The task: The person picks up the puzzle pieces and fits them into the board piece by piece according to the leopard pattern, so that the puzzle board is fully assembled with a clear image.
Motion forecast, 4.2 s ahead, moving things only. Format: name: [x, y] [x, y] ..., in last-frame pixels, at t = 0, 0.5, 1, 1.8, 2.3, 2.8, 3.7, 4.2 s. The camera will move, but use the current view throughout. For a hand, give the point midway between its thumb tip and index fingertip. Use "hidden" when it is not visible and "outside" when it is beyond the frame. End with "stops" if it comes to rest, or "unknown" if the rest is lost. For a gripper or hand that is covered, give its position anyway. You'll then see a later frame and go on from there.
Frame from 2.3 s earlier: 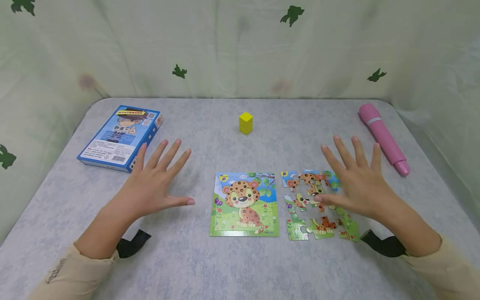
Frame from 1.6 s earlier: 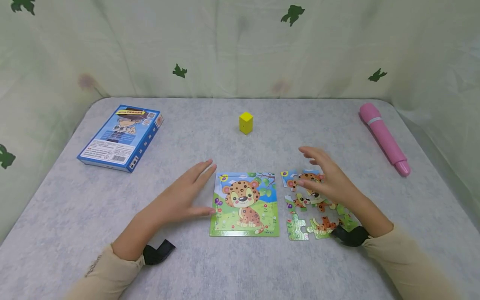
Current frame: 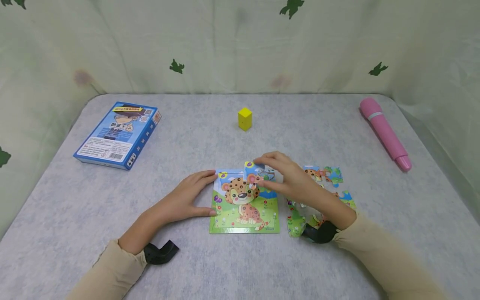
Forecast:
sun and ear puzzle piece: [253, 172] [232, 180] [230, 180] stops
spotted forehead puzzle piece: [314, 173] [314, 173] [314, 173] [314, 173] [314, 173] [314, 173] [308, 168] [281, 170]
right hand: [249, 174] [226, 180] [229, 181] [229, 175] [284, 158] [309, 163] [307, 170] [282, 173]

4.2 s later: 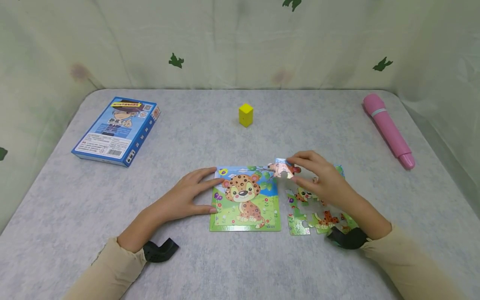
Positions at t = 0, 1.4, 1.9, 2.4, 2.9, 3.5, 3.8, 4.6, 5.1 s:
spotted forehead puzzle piece: [283, 168] [243, 178] stops
blue leafy puzzle piece: [340, 170] [340, 170] [340, 170] [340, 170] [340, 170] [335, 172] [334, 167] [268, 183] [263, 179]
right hand: [284, 171] [241, 179] [242, 178] [302, 161] [328, 167] [331, 173] [330, 168] [267, 182] [258, 178]

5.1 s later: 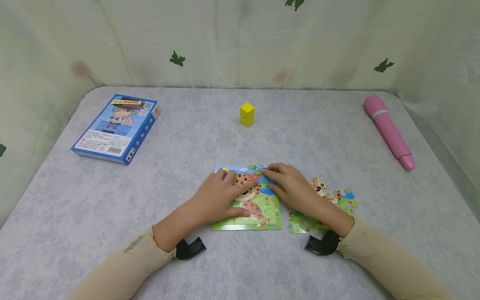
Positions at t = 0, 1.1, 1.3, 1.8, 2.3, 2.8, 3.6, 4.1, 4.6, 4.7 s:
purple flower and eye puzzle piece: [297, 195] [297, 195] [296, 195] [296, 193] [270, 190] [234, 197] [232, 194] [230, 194] stops
left hand: [247, 197] [213, 191] [211, 193] unknown
right hand: [258, 178] [292, 186] [293, 193] [293, 195] [269, 193] [230, 198] [227, 195] [229, 192] [286, 180] [298, 181]

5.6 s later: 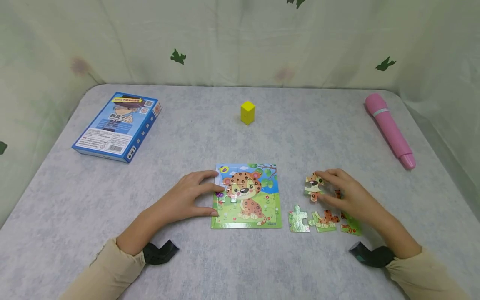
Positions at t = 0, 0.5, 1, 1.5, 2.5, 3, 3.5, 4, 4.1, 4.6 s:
leopard nose puzzle piece: [314, 186] [268, 187] [246, 192] stops
blue and green cheek puzzle piece: [347, 196] [347, 196] [347, 196] [347, 196] [347, 196] [347, 196] [344, 197] [336, 187] [328, 186] [272, 191]
left hand: [214, 202] [217, 203] [226, 207] [228, 212] unknown
right hand: [309, 186] [265, 185] [244, 192] [240, 192] [316, 183] [341, 190] [341, 196] [331, 190] [324, 190] [267, 194]

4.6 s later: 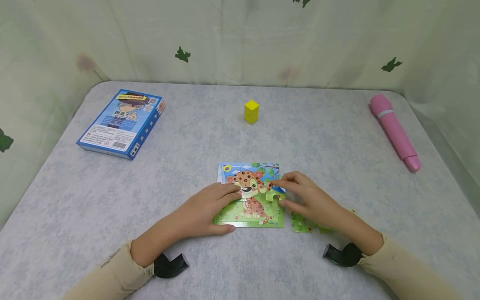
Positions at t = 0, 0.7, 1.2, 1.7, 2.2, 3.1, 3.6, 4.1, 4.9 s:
green grass corner puzzle piece: [301, 224] [301, 224] [301, 224] [301, 220] [300, 219] [260, 207] [233, 210] [230, 209] [229, 208]
left hand: [233, 211] [245, 208] [228, 201] [214, 202] [214, 203] [213, 202] [216, 212] [216, 219] [216, 219]
right hand: [270, 193] [259, 195] [280, 198] [292, 213] [293, 215] [253, 205] [226, 207] [223, 207] [263, 198]

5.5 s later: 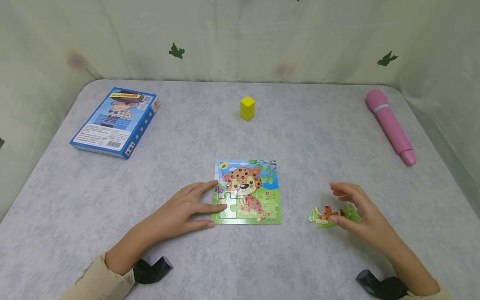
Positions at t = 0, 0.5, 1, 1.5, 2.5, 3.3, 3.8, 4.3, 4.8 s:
leopard body puzzle piece: [324, 217] [324, 216] [318, 213] [277, 206] [247, 208] stops
right hand: [322, 201] [316, 213] [310, 215] [269, 208] [238, 211] [323, 202] [338, 209] [341, 214] unknown

